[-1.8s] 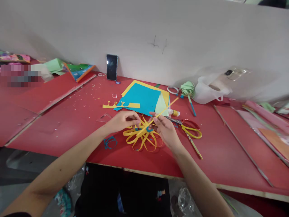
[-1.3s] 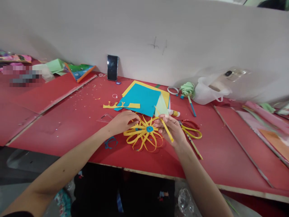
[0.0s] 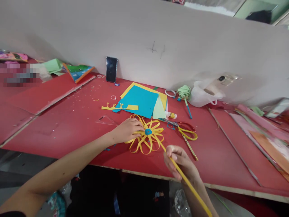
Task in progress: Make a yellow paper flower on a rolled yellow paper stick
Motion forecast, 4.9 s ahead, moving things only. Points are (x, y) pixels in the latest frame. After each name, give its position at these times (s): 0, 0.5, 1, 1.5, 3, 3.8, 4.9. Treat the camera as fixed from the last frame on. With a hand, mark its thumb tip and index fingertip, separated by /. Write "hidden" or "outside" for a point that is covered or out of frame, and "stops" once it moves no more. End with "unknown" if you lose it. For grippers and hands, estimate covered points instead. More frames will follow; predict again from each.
yellow paper loop flower with blue center: (145, 134) (143, 132) (142, 130) (143, 130) (145, 141) (140, 139) (141, 141)
rolled yellow paper stick: (180, 172) (172, 172) (171, 171) (172, 172) (159, 183) (163, 185) (154, 185)
left hand: (142, 136)/(145, 132) (142, 131)/(145, 130) (140, 126)/(140, 125) (139, 125)/(140, 124) (144, 145)/(147, 142) (136, 123)/(140, 123) (139, 129)/(140, 122)
right hand: (171, 153)/(168, 154) (166, 159)/(164, 162) (167, 161)/(164, 165) (172, 167)/(170, 172) (157, 164)/(152, 168) (163, 174)/(159, 181) (152, 171)/(148, 175)

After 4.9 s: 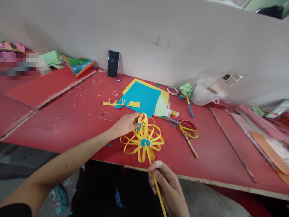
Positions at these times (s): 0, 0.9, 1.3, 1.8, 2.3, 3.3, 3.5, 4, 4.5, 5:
yellow paper loop flower with blue center: (143, 137) (157, 131) (182, 134) (173, 115) (169, 123) (165, 119) (165, 122) (162, 121) stops
rolled yellow paper stick: (156, 181) (149, 174) (149, 166) (148, 145) (147, 146) stops
left hand: (141, 126)/(142, 119) (149, 118)/(152, 113) (179, 106)/(184, 100) (179, 84)/(184, 81) (175, 91)/(181, 96) (168, 90)/(176, 91) (169, 92)/(178, 93) (169, 91)/(178, 96) (167, 91)/(179, 95) (167, 90)/(180, 95)
right hand: (154, 167)/(150, 171) (149, 171)/(143, 172) (151, 163)/(144, 160) (151, 144)/(145, 141) (152, 142)/(143, 144) (153, 142)/(143, 143) (152, 142)/(142, 142) stops

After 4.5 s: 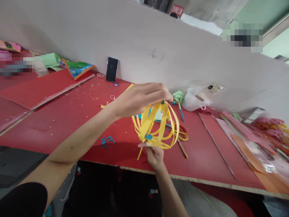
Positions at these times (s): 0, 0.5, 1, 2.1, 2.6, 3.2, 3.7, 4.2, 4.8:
yellow paper loop flower with blue center: (156, 124) (156, 124) (155, 123) (158, 120) (156, 122) (156, 123) (155, 124) (131, 93) (130, 121)
rolled yellow paper stick: (142, 148) (142, 149) (142, 149) (150, 147) (144, 149) (143, 149) (142, 149) (138, 154) (152, 127)
left hand: (161, 99)/(170, 102) (160, 98)/(170, 102) (160, 97)/(170, 101) (152, 101)/(162, 96) (157, 95)/(162, 98) (159, 98)/(164, 100) (162, 99)/(165, 101) (131, 74)/(137, 70) (130, 100)/(137, 102)
right hand: (146, 144)/(138, 146) (146, 144)/(138, 145) (146, 144)/(138, 144) (153, 141)/(150, 147) (149, 143)/(142, 147) (149, 143)/(140, 146) (148, 144)/(140, 146) (143, 161)/(136, 168) (158, 122)/(157, 119)

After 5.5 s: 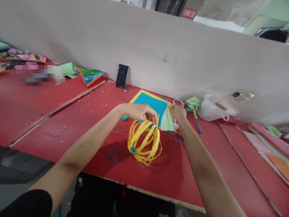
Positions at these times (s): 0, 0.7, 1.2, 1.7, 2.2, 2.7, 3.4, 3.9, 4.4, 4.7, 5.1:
yellow paper loop flower with blue center: (144, 142) (144, 140) (145, 135) (135, 136) (122, 137) (125, 143) (129, 152) (130, 151) (134, 116) (140, 121) (140, 121)
large yellow paper sheet: (169, 106) (171, 93) (180, 87) (144, 142) (138, 171) (138, 168) (152, 186) (159, 187) (159, 186) (157, 181) (153, 185)
left hand: (147, 123)/(156, 127) (147, 121)/(155, 125) (144, 120)/(151, 122) unknown
right hand: (172, 107)/(173, 107) (192, 92)/(189, 89) (216, 115)/(220, 115) (178, 129)/(179, 127) (162, 140)/(160, 133) (171, 132)/(167, 127) (169, 140)/(168, 139) (181, 144)/(181, 143) (172, 141)/(172, 139) (163, 137)/(162, 137) (157, 139)/(155, 140)

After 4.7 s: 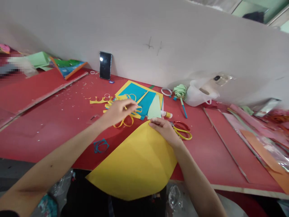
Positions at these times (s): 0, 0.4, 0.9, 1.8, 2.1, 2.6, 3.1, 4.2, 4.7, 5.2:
large yellow paper sheet: (137, 164) (131, 169) (134, 164) (133, 166) (133, 167) (133, 167) (134, 169) (136, 167) (136, 170) (136, 169)
left hand: (135, 106)/(136, 107) (141, 124)/(142, 125) (141, 125)/(141, 126) (142, 125)/(141, 126) (140, 125)/(140, 125) (139, 124)/(138, 126) (139, 126)/(138, 127) (138, 129)/(138, 130) (138, 127)/(138, 130) (138, 130)/(137, 131)
right hand: (149, 124)/(149, 124) (143, 126)/(142, 128) (144, 124)/(145, 128) (142, 126)/(143, 129) (142, 126)/(142, 128) (141, 127)/(141, 129) (141, 127)/(141, 130) (140, 131)/(141, 135) (141, 131)/(142, 135) (140, 133)/(142, 138)

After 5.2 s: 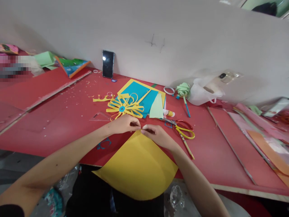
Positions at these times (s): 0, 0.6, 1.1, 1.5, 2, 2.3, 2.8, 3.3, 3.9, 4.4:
left hand: (139, 128)/(139, 129) (140, 130)/(138, 131) (140, 133)/(138, 132) (141, 134)/(138, 133) (141, 133)/(138, 132) (142, 128)/(138, 131) stops
right hand: (142, 131)/(144, 136) (141, 131)/(143, 136) (141, 131)/(142, 136) (140, 131)/(141, 135) (141, 130)/(141, 134) (143, 127)/(143, 131) (143, 126)/(144, 130) stops

